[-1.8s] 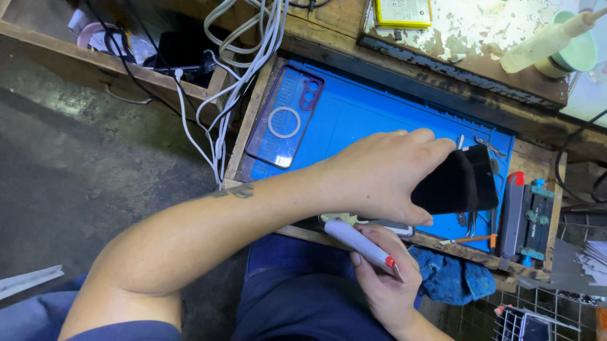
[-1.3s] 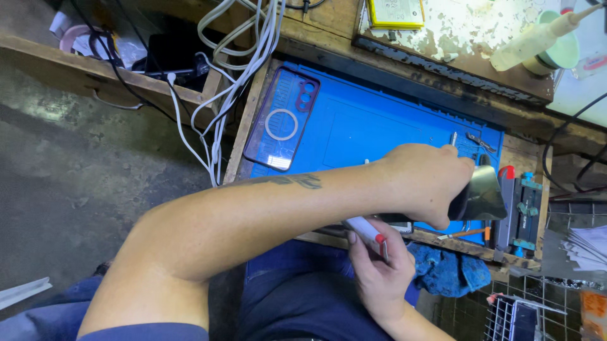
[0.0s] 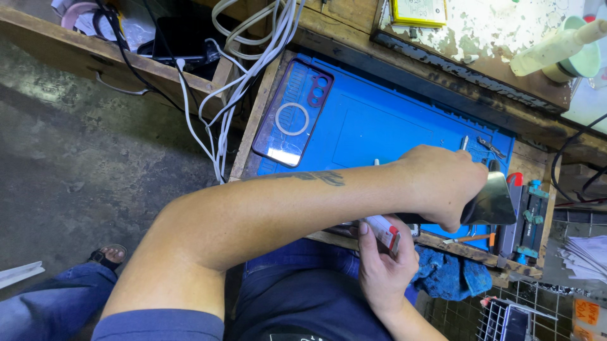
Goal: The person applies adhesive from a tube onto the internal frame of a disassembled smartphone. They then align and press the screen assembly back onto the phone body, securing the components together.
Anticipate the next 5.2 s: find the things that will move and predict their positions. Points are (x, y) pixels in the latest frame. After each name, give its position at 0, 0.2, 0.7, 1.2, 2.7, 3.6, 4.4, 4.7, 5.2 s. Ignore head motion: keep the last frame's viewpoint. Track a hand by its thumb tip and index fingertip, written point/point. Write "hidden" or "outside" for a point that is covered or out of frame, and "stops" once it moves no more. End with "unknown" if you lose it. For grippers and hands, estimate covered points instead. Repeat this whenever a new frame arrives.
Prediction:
black phone screen assembly: (479, 199) (478, 198) (479, 199) (478, 199) (476, 201) (472, 194) (444, 179) (402, 165) (389, 157)
white adhesive tube with red end: (381, 229) (380, 229) (381, 229) (382, 232) (373, 244) (375, 237) (430, 247) (389, 232) (381, 221)
left hand: (444, 222)/(459, 192) (444, 222)/(460, 191) (444, 220)/(459, 190) (444, 219)/(459, 191) (446, 219)/(463, 188) (445, 216)/(461, 176) (419, 223)/(450, 138) (384, 211)/(411, 126) (375, 206)/(400, 120)
right hand: (364, 226)/(375, 216) (365, 226)/(377, 215) (366, 227)/(378, 216) (366, 229)/(378, 217) (370, 247)/(379, 231) (377, 245)/(380, 230) (450, 254)/(428, 234) (394, 237)/(391, 220) (383, 224)/(384, 205)

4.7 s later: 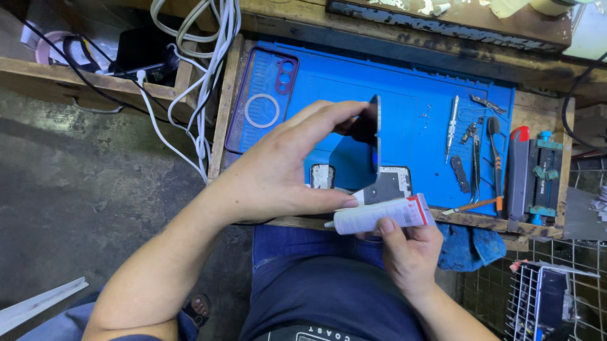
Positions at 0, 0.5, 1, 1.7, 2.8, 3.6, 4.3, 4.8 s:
black phone screen assembly: (360, 150) (345, 142) (343, 144) (342, 143) (339, 141) stops
white adhesive tube with red end: (381, 216) (372, 205) (368, 208) (370, 208) (373, 208) (378, 207) (391, 206) (400, 208)
left hand: (348, 203)/(363, 103) (340, 198)/(350, 98) (338, 198)/(346, 100) (338, 200)/(344, 100) (333, 198)/(337, 101) stops
right hand: (387, 220)/(383, 201) (373, 208)/(373, 188) (370, 213)/(372, 194) (372, 213)/(373, 192) (375, 213)/(375, 193) (382, 212)/(381, 196) (394, 210)/(392, 198) (403, 211)/(402, 203)

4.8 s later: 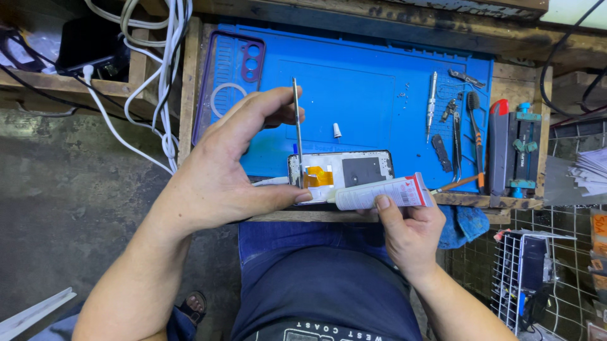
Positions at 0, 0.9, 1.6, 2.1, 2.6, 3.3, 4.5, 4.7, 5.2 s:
black phone screen assembly: (298, 133) (300, 137) (298, 141) (297, 143) (297, 142) (293, 143) stops
white adhesive tube with red end: (379, 194) (400, 195) (415, 194) (424, 195) (436, 194) (448, 192) (457, 192) stops
right hand: (382, 198)/(381, 189) (401, 197)/(400, 185) (417, 197)/(418, 185) (425, 197)/(424, 188) (437, 196)/(435, 187) (449, 194)/(444, 190) (459, 193)/(460, 186) stops

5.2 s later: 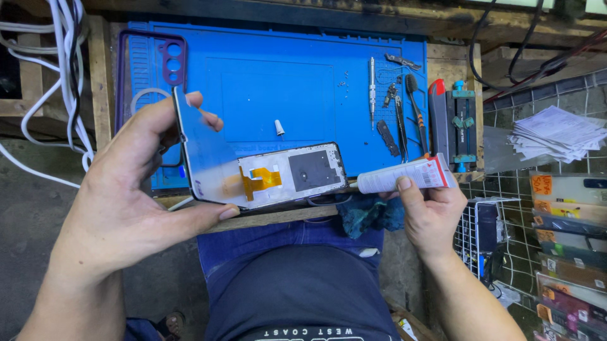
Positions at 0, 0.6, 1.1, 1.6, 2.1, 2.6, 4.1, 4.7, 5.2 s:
black phone screen assembly: (207, 153) (206, 154) (208, 154) (208, 155) (171, 175) (216, 133) (304, 134) (334, 125) (334, 135)
white adhesive tube with red end: (401, 176) (401, 174) (418, 164) (422, 147) (360, 142) (357, 134) (372, 142) stops
small craft knife with orange-brown handle: (416, 168) (416, 168) (416, 168) (416, 168) (416, 168) (416, 168) (416, 168) (473, 135) (514, 112)
left hand: (230, 209)/(199, 94) (230, 210)/(199, 98) (231, 209)/(199, 95) (229, 212)/(189, 92) (199, 226)/(145, 109) (232, 195)/(181, 67) (315, 181)/(305, 66) (329, 173)/(318, 73) (334, 172)/(333, 93)
right hand: (403, 178)/(403, 169) (403, 174)/(401, 169) (425, 167)/(424, 160) (438, 139)/(437, 121) (359, 132)/(364, 105) (360, 127)/(366, 107) (411, 138)/(418, 121) (404, 173)/(398, 163) (513, 136)/(502, 116)

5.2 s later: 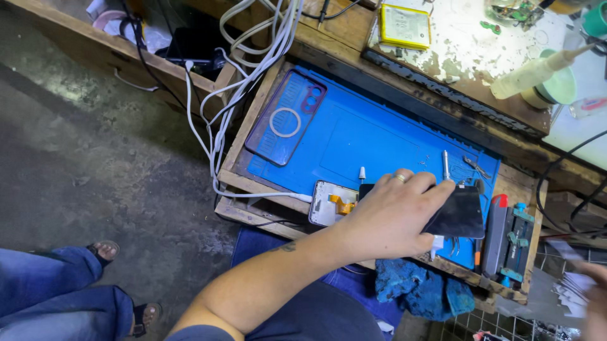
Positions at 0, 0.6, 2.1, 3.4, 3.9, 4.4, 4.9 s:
black phone screen assembly: (436, 210) (409, 212) (406, 215) (384, 175) (363, 181) (376, 188) (382, 190)
small craft knife with orange-brown handle: (571, 256) (348, 174) (334, 172) (414, 143) (434, 183) (460, 315) (479, 320)
left hand: (426, 237)/(447, 183) (419, 229)/(428, 216) (420, 235)/(430, 223) (376, 215)/(386, 135) (360, 224)/(368, 143) (375, 232)/(380, 157) (383, 233)/(389, 157)
right hand: (563, 279)/(556, 257) (361, 172)/(348, 168) (341, 171)/(333, 170) (426, 152)/(418, 139) (456, 194)/(444, 184) (470, 325)/(466, 313) (488, 332)/(488, 322)

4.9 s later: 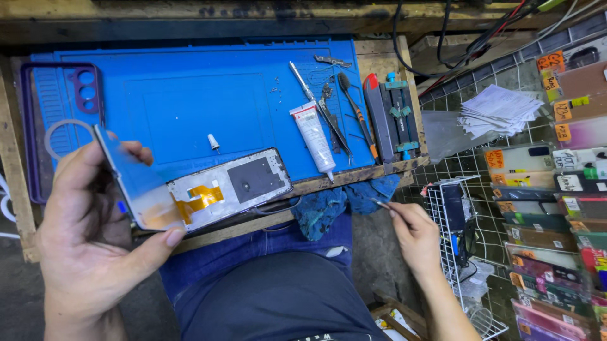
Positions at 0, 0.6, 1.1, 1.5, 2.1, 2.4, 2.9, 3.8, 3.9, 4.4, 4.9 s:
black phone screen assembly: (138, 188) (253, 193) (214, 183) (225, 181) (226, 190) (225, 188) (213, 176) (161, 162) (146, 164) (75, 205) (45, 207)
small craft knife with orange-brown handle: (385, 206) (421, 123) (140, 177) (152, 176) (165, 180) (162, 179) (155, 142) (363, 210) (372, 212) (291, 146) (175, 116)
left hand: (183, 232)/(113, 140) (263, 227)/(239, 156) (275, 191)/(282, 178) (284, 186)/(292, 173) (286, 186)/(291, 173) (285, 184)/(291, 172) (268, 190)/(271, 174) (176, 216)/(143, 126) (169, 219)/(136, 128) (104, 259)/(34, 149) (91, 253)/outside
right hand: (394, 213)/(392, 203) (417, 139)/(416, 126) (160, 178)/(149, 172) (167, 177)/(158, 171) (179, 183)/(176, 174) (173, 183)/(171, 175) (161, 154)/(154, 138) (369, 217)/(365, 208) (382, 220)/(380, 208) (310, 156)/(304, 139) (190, 115)/(179, 91)

